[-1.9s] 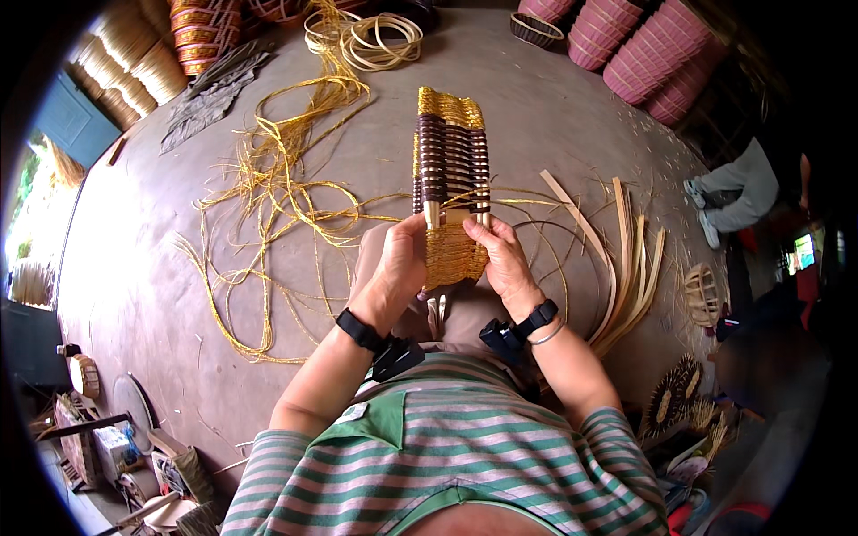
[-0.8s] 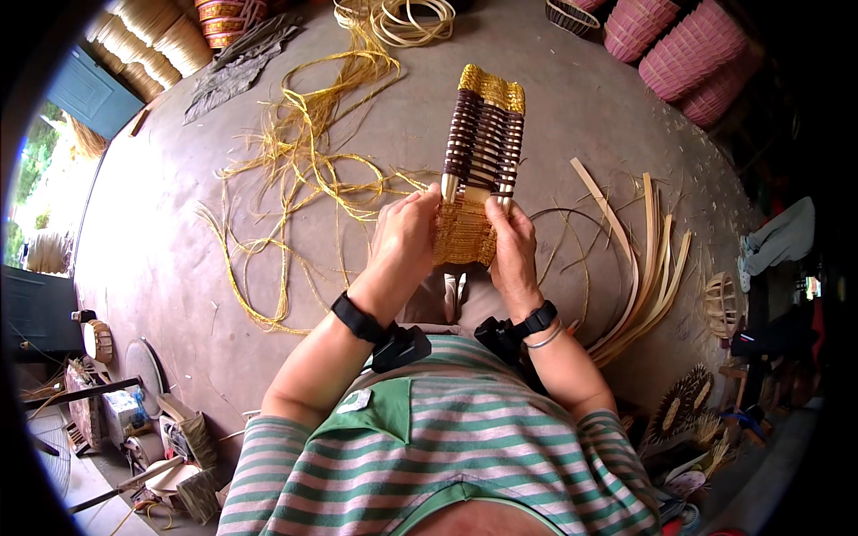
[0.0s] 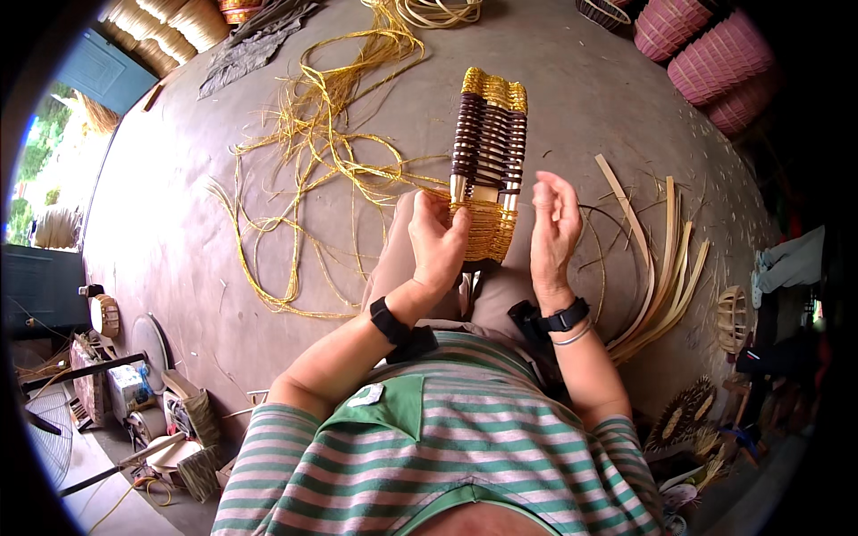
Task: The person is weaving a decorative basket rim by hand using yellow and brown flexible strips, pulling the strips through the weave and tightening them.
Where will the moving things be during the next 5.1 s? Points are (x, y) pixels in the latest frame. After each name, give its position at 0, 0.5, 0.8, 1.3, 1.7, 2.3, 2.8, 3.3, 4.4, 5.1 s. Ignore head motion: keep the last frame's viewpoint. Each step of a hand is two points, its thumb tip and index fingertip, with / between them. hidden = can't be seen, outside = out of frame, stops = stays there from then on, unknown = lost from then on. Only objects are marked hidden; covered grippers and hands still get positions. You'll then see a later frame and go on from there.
yellow and brown woven basket rim: (487, 167) (490, 166) (493, 173) (491, 168) (487, 171) (458, 164) (448, 182) (448, 190) stops
yellow weaving strands: (426, 185) (528, 182) (536, 204) (525, 130) (501, 139) (391, 239) (336, 291) (379, 281) (557, 205) (539, 224)
left hand: (462, 205)/(448, 200) (462, 201)/(450, 188) (473, 187)/(473, 190) (475, 193)/(457, 194) (469, 189)/(451, 193) (428, 182)/(431, 193) (417, 233)/(416, 228) (434, 227)/(428, 202) (439, 238)/(452, 217) (436, 240)/(454, 225)
right hand: (540, 184)/(532, 178) (523, 182)/(507, 187) (546, 198)/(529, 203) (504, 141)/(496, 157) (476, 168)/(475, 174) (488, 193)/(479, 189) (425, 228)/(413, 218) (442, 223)/(420, 228) (515, 226)/(494, 230) (501, 226)/(485, 224)

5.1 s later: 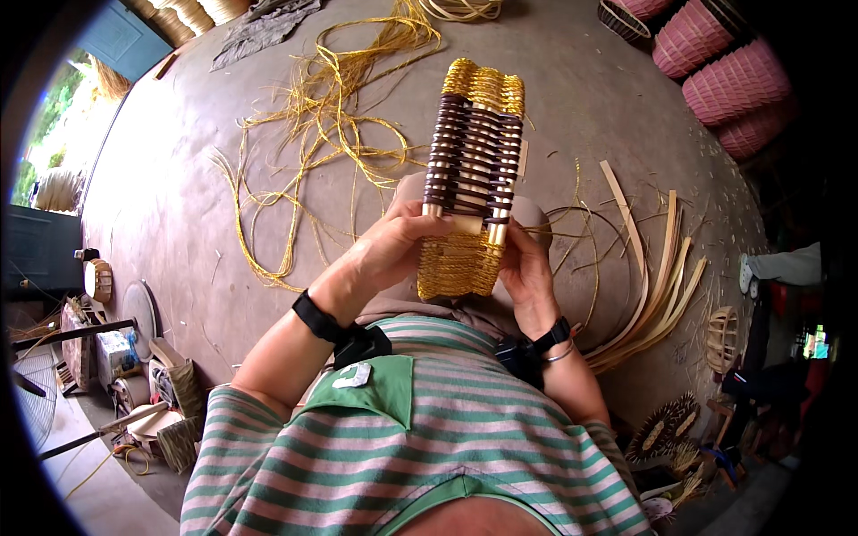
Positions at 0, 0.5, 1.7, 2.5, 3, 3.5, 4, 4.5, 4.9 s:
yellow and brown woven basket rim: (472, 181) (469, 181) (471, 182) (505, 179) (505, 177) (480, 171) (478, 169) (482, 166) (486, 163)
yellow weaving strands: (550, 221) (536, 193) (536, 207) hidden hidden (596, 223) (526, 221) (517, 223) (514, 208)
left hand: (454, 223)/(471, 211) (444, 220)/(471, 213) (448, 214)/(473, 207) (487, 209)/(492, 212) (488, 207)/(498, 207) (459, 177)/(465, 183) (455, 179)/(460, 183) (467, 182)/(479, 195) (466, 189)/(479, 201)
right hand: (513, 218)/(498, 215) (508, 233)/(488, 226) (498, 226)/(487, 218) (519, 234)/(525, 233) (500, 241)/(508, 227) (627, 244)/(628, 229) (502, 238)/(503, 270) (544, 227)/(534, 226) (506, 213)/(497, 207)

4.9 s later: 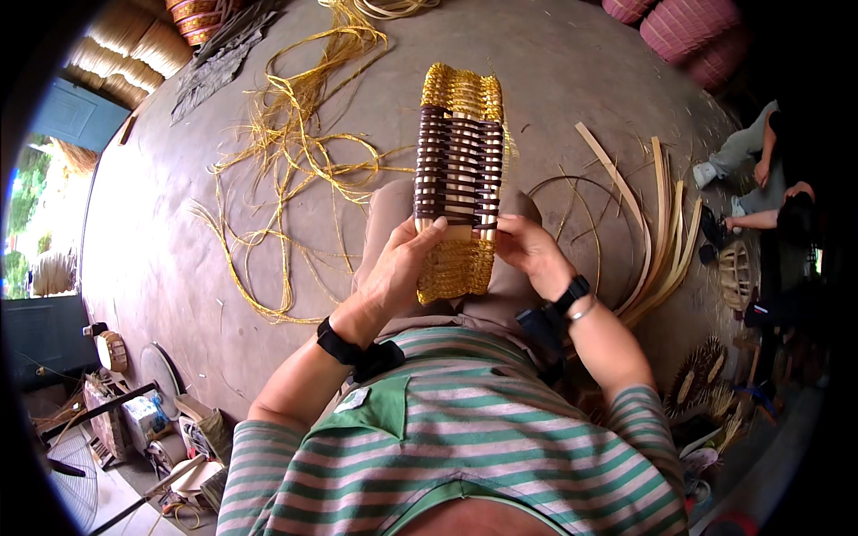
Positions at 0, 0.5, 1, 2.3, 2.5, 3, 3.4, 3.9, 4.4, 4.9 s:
yellow weaving strands: (501, 214) (513, 211) (570, 219) (500, 260) (501, 259) (501, 267) (512, 254) (463, 232) (475, 260) (409, 166)
left hand: (443, 218)/(461, 225) (433, 212)/(457, 224) (422, 209)/(449, 215) (433, 210)/(462, 225) (432, 210)/(460, 226) (430, 210)/(466, 226) (427, 206)/(470, 225) (430, 205)/(467, 222) (436, 201)/(475, 217) (435, 198)/(482, 216)
right hand: (494, 221)/(484, 217) (536, 184)/(530, 187) (663, 191)/(653, 178) (510, 232)/(499, 230) (509, 231)/(498, 234) (485, 226)/(472, 220) (503, 227)/(490, 216) (469, 227)/(466, 218) unknown

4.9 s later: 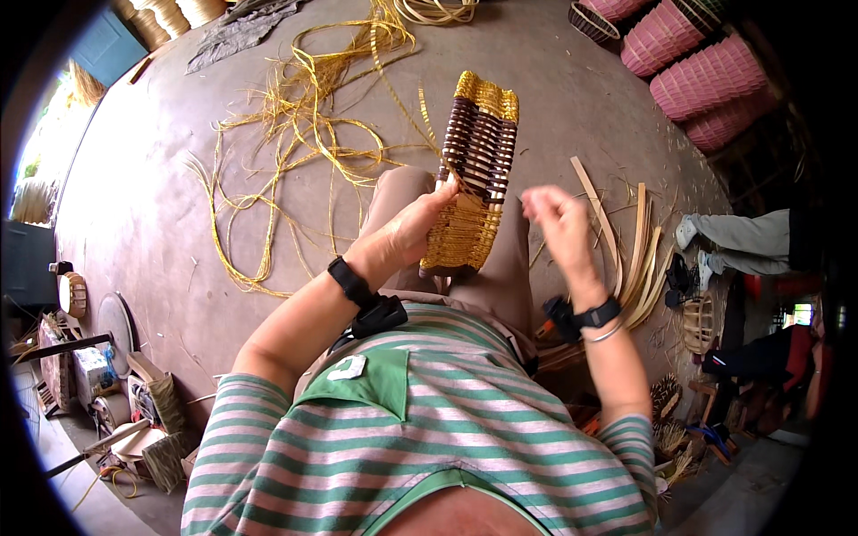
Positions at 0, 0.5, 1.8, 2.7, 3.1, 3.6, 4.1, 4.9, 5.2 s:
yellow weaving strands: (436, 145) (451, 141) (472, 158) (491, 176) (478, 159) (438, 160) (448, 150) (478, 123) (479, 200)
left hand: (454, 176)/(490, 202) (452, 178)/(486, 209) (456, 178)/(486, 205) (463, 183)/(488, 212) (450, 176)/(483, 208) (446, 186)/(468, 200) (470, 204)/(468, 189) (478, 198)/(477, 190) (475, 205)/(473, 193)
right hand: (535, 188)/(528, 188) (506, 215)/(493, 216) (474, 189)/(475, 180) (510, 220)/(512, 217) (478, 183)/(477, 192) (447, 193)/(455, 206) (447, 174)/(446, 184) (479, 187)/(475, 185) (492, 205)/(492, 205)

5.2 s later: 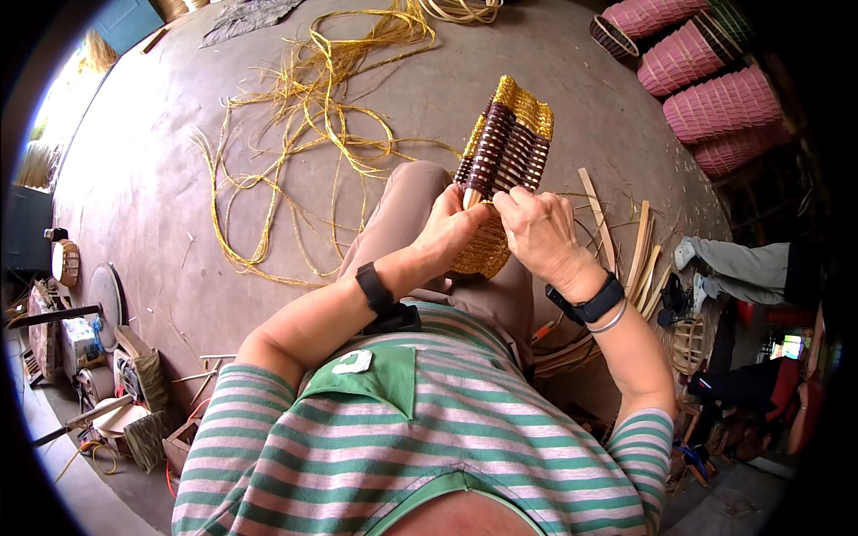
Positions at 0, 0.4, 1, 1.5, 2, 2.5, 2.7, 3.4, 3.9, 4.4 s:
yellow weaving strands: (493, 204) (490, 205) (486, 202) (494, 207) (510, 208) (533, 241) (541, 224) (531, 234) (521, 238) (517, 243)
left hand: (489, 208)/(487, 195) (492, 212)/(494, 197) (489, 211)/(498, 205) (475, 202)/(494, 206) (482, 200)/(498, 205) (477, 201)/(497, 210) (477, 200)/(496, 208) (473, 209)/(483, 204) (468, 202)/(490, 211) (470, 209)/(480, 206)
right hand: (508, 210)/(508, 210) (504, 203)/(508, 206) (499, 207)/(499, 208) (510, 215)/(509, 216) (524, 209)/(526, 205) (562, 256)/(564, 248) (541, 238)/(531, 231) (510, 228)/(504, 222) stops

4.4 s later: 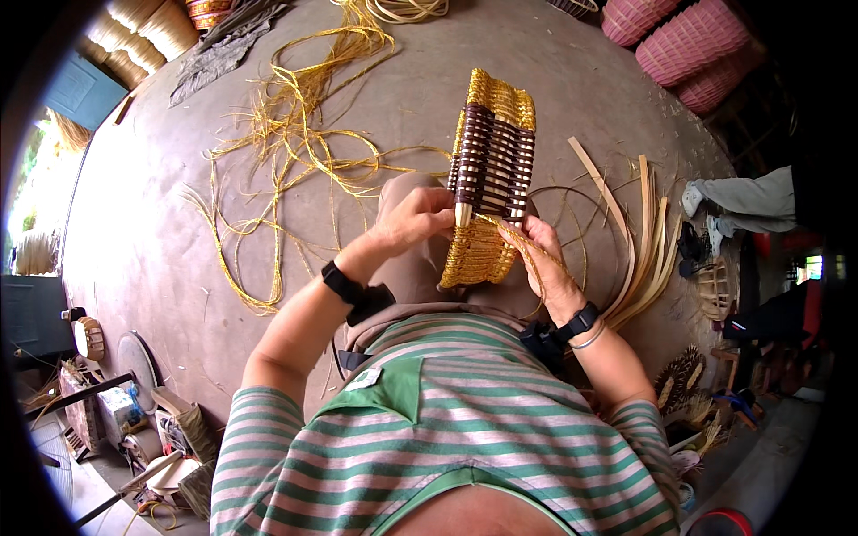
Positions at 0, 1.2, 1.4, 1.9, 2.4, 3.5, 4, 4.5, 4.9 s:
yellow and brown woven basket rim: (488, 178) (490, 185) (488, 183) (488, 146) (481, 147) (497, 153) stops
yellow weaving strands: (516, 239) (398, 207) (418, 192) (400, 118) (418, 138) (522, 179) (488, 163) (554, 186) (531, 160)
left hand: (461, 216)/(472, 210) (353, 158)/(373, 179) (439, 191)/(469, 205) (445, 138)/(454, 148) (432, 153)/(442, 163) (470, 176)/(459, 166) (465, 160)/(457, 168) (462, 162)/(455, 167) (465, 171)/(450, 166)
right hand: (507, 230)/(495, 217) (502, 223)/(499, 226) (500, 221)/(496, 225) (504, 165)/(493, 172) (511, 179)/(493, 191) (535, 171)/(518, 177) (525, 176)/(510, 158) (594, 190)/(598, 194) (555, 142)/(546, 146)

